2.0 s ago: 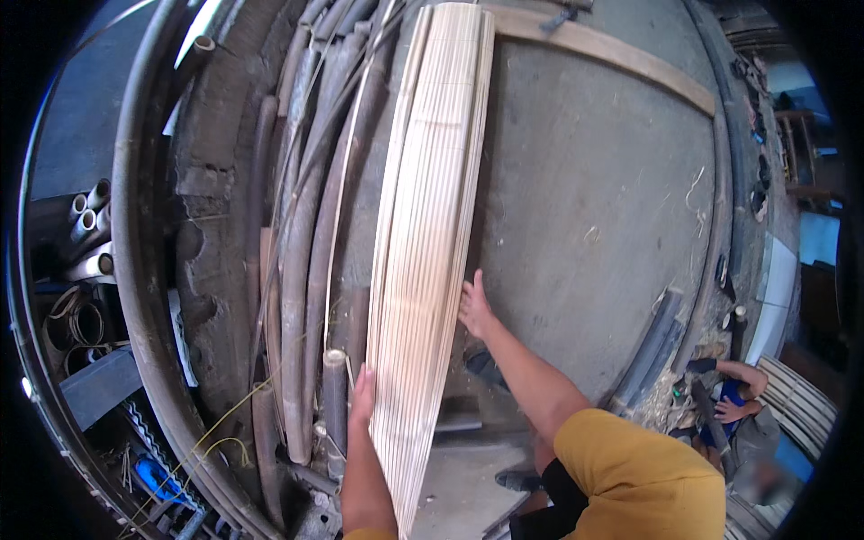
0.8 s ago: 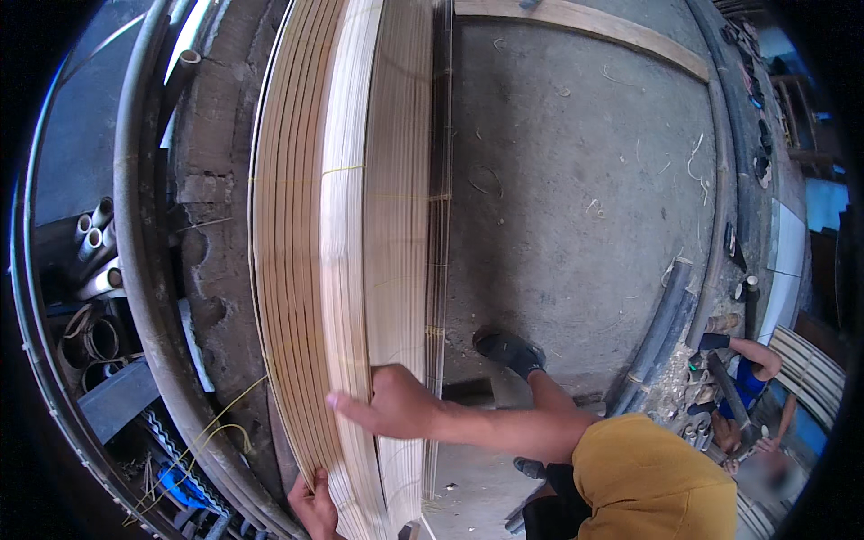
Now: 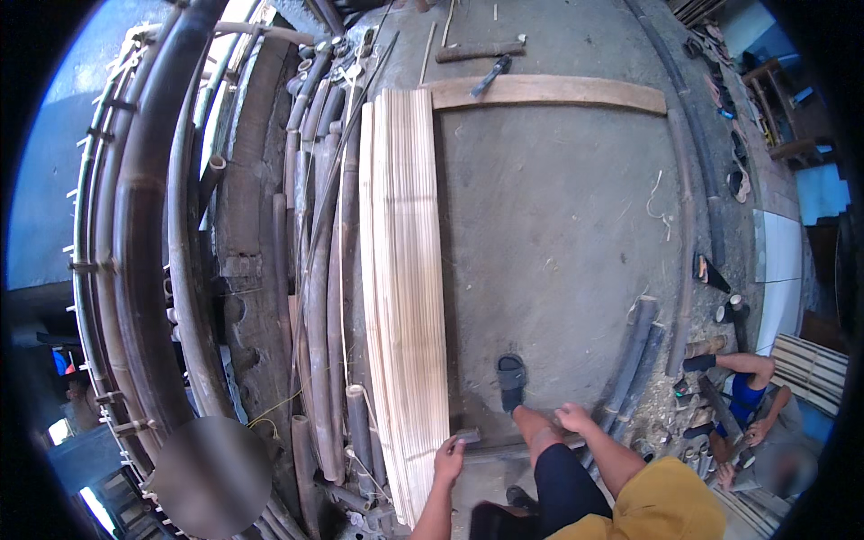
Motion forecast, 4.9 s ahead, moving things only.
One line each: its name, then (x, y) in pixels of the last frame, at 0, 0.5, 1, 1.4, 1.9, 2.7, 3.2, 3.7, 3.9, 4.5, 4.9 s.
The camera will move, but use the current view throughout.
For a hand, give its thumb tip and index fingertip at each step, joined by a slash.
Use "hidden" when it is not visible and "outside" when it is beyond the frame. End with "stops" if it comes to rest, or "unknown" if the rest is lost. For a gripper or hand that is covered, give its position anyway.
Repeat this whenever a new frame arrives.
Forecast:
pale bamboo slat mat: (405, 283) (405, 283) (405, 283) (391, 250) (389, 205) (398, 227) (395, 212) (403, 223) (427, 198) (433, 221) (447, 210)
machete with black handle: (491, 76) (491, 76) (491, 76) (491, 76) (491, 76) (491, 76) (491, 76) (491, 76) (491, 76) (490, 76) (516, 57)
left hand: (462, 441)/(454, 436) (434, 356)/(434, 362) (451, 210)/(462, 235) (412, 226)/(421, 230) (387, 207)/(401, 224) (433, 238)/(435, 243) (395, 223)/(396, 240) (443, 212)/(444, 220) (480, 201)/(477, 214) (506, 223)/(506, 229) (516, 225)/(513, 229)
right hand: (556, 410)/(561, 407) (575, 248)/(579, 250) (519, 115)/(519, 87) (511, 109)/(506, 81) (515, 111)/(509, 82) (516, 113)/(508, 83) (515, 112)/(508, 82) (515, 112)/(508, 82) (514, 109)/(507, 81) (504, 85)/(487, 69) (540, 55)/(534, 50)

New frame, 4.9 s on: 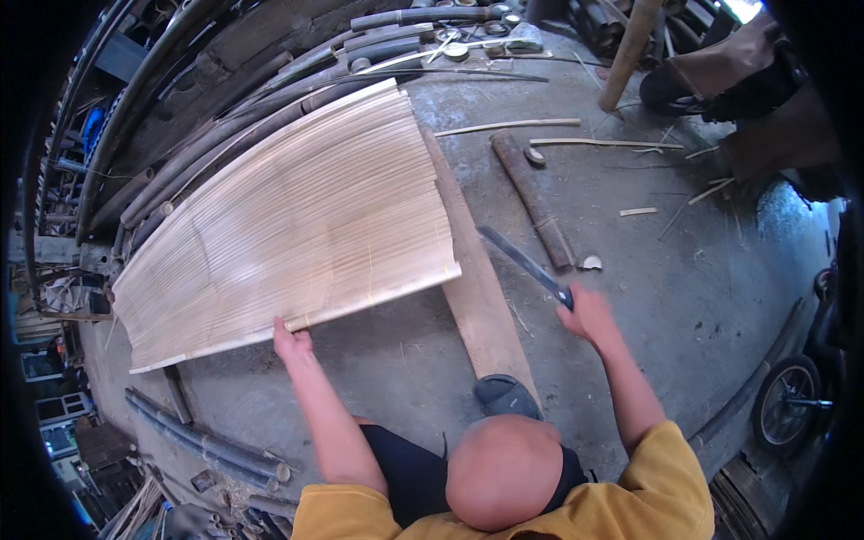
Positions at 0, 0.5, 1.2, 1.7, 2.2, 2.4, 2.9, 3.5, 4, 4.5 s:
pale bamboo slat mat: (279, 232) (280, 253) stops
machete with black handle: (529, 267) (543, 309) (469, 275) (471, 283) (470, 277) (472, 279) (474, 284) (471, 278) (473, 295) (470, 285)
short brown bamboo club: (532, 200) (532, 200) (533, 191) (542, 207) (541, 246) (542, 259) (640, 102) (465, 130) (702, 141) (558, 197)
left hand: (278, 316)/(284, 313) (440, 308)/(412, 306) (466, 260)/(458, 250) (467, 274)/(480, 281) (468, 273)/(475, 273) (470, 277)/(468, 269) (472, 285)/(469, 275) (473, 276)/(485, 282) (472, 297)/(475, 291) (467, 281)/(482, 290)
right hand: (562, 308)/(572, 297) (535, 349)/(539, 341) (544, 236)/(570, 207) (545, 255)/(558, 241) (541, 300)/(548, 284) (539, 310)/(545, 294) (578, 154)/(643, 71) (521, 221)/(517, 134) (551, 200)/(582, 137) (571, 290)/(592, 225)

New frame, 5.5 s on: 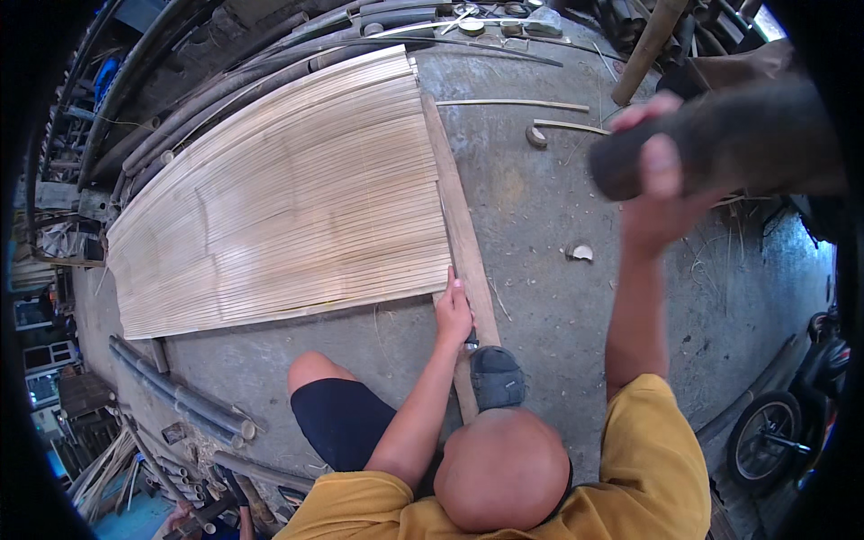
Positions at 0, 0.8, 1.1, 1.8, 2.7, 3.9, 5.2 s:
machete with black handle: (454, 273) (458, 265) (448, 266) (455, 276) (465, 275) (462, 293) (459, 308)
short brown bamboo club: (736, 139) (534, 103) (598, 71) (669, 82) (706, 87) (630, 109) (469, 245)
left hand: (460, 281)/(454, 268) (465, 278)/(455, 262) (452, 270)/(446, 256) (461, 285)/(454, 273) (471, 291)/(457, 274) (472, 304)/(460, 290) (467, 312)/(459, 299)
right hand: (616, 159)/(652, 104) (541, 228)/(563, 151) (581, 202)/(612, 97) (637, 179)/(667, 85) (653, 162)/(670, 88) (610, 211)/(646, 119) (517, 312)/(513, 257)

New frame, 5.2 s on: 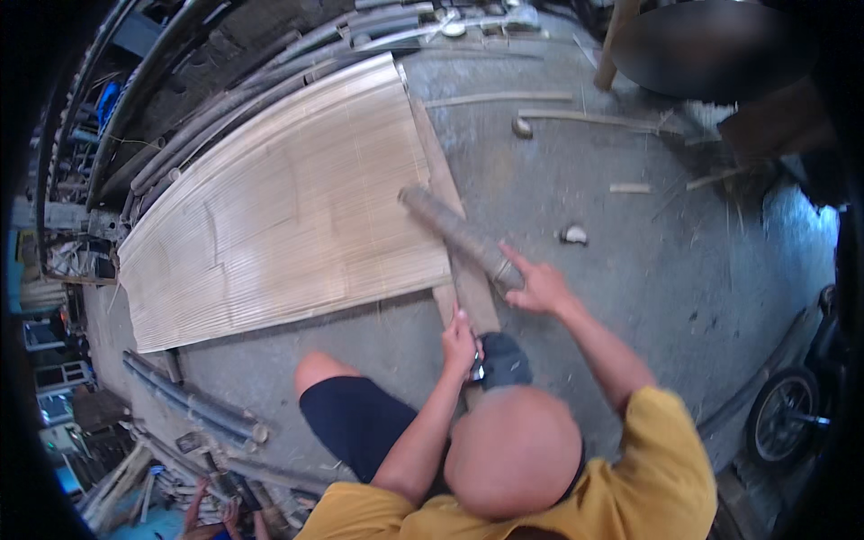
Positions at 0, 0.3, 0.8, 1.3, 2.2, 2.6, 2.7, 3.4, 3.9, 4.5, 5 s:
machete with black handle: (459, 300) (462, 295) (464, 310) (466, 311) (465, 321) (466, 320) (465, 318) (472, 334) (465, 339) (471, 337) (464, 341)
short brown bamboo club: (463, 236) (444, 156) (467, 251) (534, 219) (485, 197) (467, 265) (466, 245) (474, 221) (464, 276) (457, 262) (571, 194)
left hand: (467, 302)/(460, 291) (476, 307)/(463, 295) (467, 318)/(462, 307) (472, 317)/(462, 305) (469, 325)/(462, 314) (468, 324)/(464, 315) (464, 318)/(480, 329) (478, 345)/(468, 332) (473, 348)/(465, 335) (475, 340)/(467, 329) (463, 349)/(471, 344)
right hand: (514, 298)/(506, 244) (512, 250)/(517, 170) (516, 303)/(519, 249) (531, 293)/(550, 242) (518, 309)/(542, 225) (511, 325)/(512, 267) (507, 316)/(515, 253) (518, 305)/(533, 236) (525, 329)/(518, 272) (517, 314)/(510, 257) (553, 287)/(589, 237)

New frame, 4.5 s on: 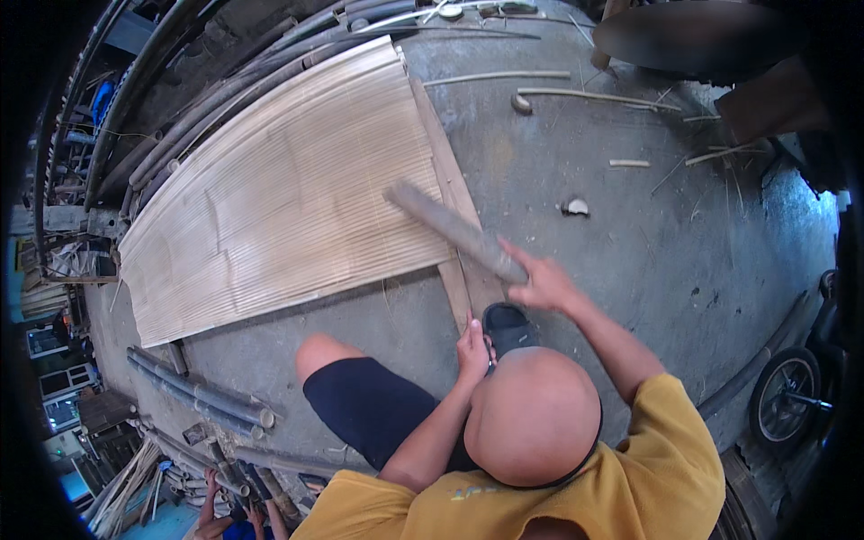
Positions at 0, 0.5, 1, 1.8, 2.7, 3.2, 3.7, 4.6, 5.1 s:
pale bamboo slat mat: (277, 202) (277, 202) (277, 202) (277, 202) (270, 230) (277, 225) stops
machete with black handle: (471, 313) (465, 315) (467, 313) (425, 322) (341, 287) (421, 246) (442, 201) (443, 208) (444, 210)
short brown bamboo club: (456, 229) (568, 160) (522, 201) (506, 213) (498, 207) stops
left hand: (476, 316)/(467, 305) (464, 323)/(472, 319) (472, 322)/(466, 310) (421, 322)/(440, 349) (332, 300)/(359, 315) (418, 245)/(423, 237) (443, 201)/(442, 196) (442, 203)/(454, 213) (445, 206)/(451, 210)
right hand: (517, 286)/(507, 229) (551, 256)/(585, 207) (528, 284)/(556, 230) (523, 276)/(539, 230) (435, 355)/(420, 342) (495, 260)/(504, 235) (518, 271)/(533, 227) stops

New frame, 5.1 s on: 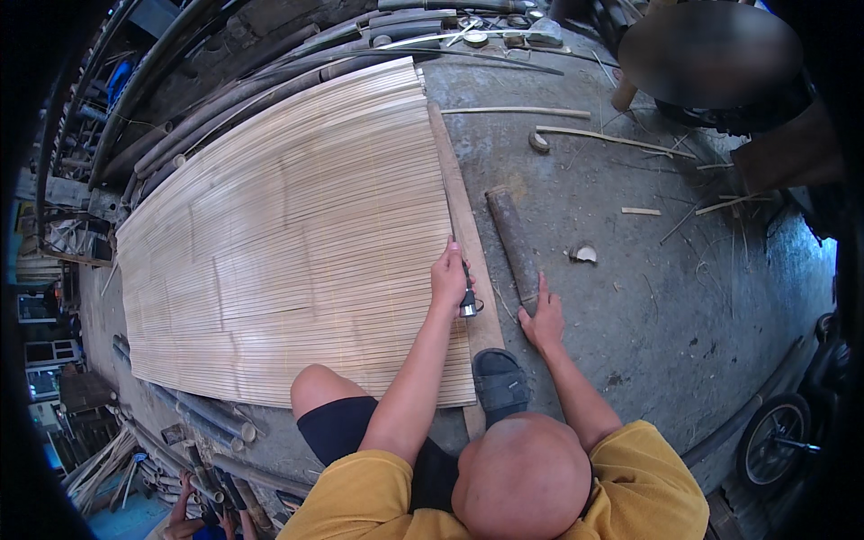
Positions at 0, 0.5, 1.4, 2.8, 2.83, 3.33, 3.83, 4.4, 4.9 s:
machete with black handle: (455, 247) (456, 246) (456, 248) (457, 251) (452, 253) (458, 245) (461, 257) (461, 267) (457, 268)
short brown bamboo club: (516, 250) (516, 250) (516, 250) (723, 101) (711, 127) (471, 51) (474, 189) (699, 62) (469, 172)
left hand: (456, 244)/(461, 247) (457, 242)/(468, 255) (456, 246)/(468, 261) (456, 250)/(466, 258) (456, 250)/(465, 254) (468, 254)/(457, 245) (459, 260)/(468, 276) (461, 271)/(458, 263) (465, 272)/(458, 262)
right hand: (522, 312)/(545, 274) (523, 312)/(545, 274) (523, 313)/(545, 275) (611, 93)/(627, 71) (586, 118)/(602, 97) (505, 143)/(523, 75) (508, 237)/(517, 189) (652, 77)/(672, 16) (504, 253)/(519, 193)

